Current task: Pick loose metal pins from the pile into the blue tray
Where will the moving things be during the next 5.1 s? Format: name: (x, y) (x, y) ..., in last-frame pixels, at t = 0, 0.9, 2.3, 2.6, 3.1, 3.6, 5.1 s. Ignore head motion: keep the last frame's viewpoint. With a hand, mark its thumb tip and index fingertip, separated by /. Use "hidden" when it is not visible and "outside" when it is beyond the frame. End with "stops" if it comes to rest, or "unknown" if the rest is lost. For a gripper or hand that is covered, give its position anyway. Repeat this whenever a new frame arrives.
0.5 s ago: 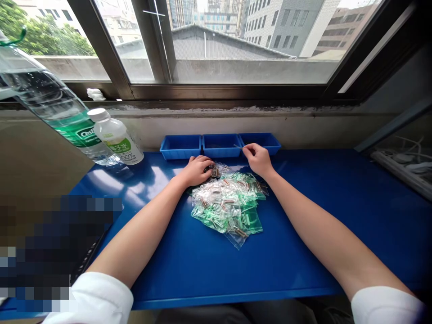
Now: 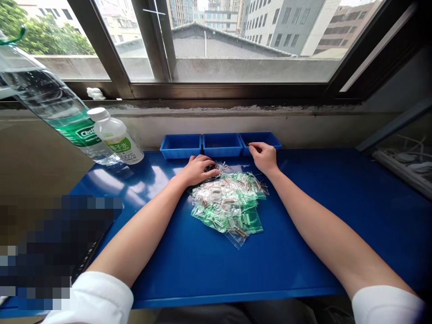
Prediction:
left hand: (220, 172)/(217, 166) (215, 170)/(218, 166) (212, 157)/(211, 164) (214, 162)/(213, 166) (217, 173)/(219, 170) (217, 167)/(217, 169) (217, 172)/(219, 169)
right hand: (250, 146)/(247, 144) (238, 157)/(236, 161) (253, 141)/(253, 145) (246, 149)/(248, 149) (230, 170)/(227, 165) (230, 170)/(228, 166) (257, 141)/(255, 142)

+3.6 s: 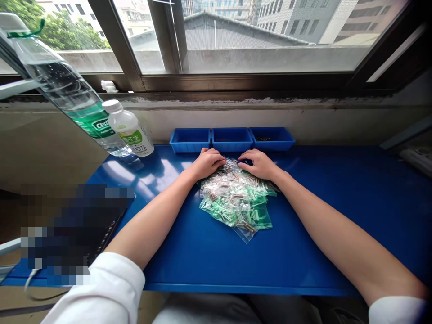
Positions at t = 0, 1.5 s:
right hand: (239, 164)/(237, 161) (269, 136)/(266, 136)

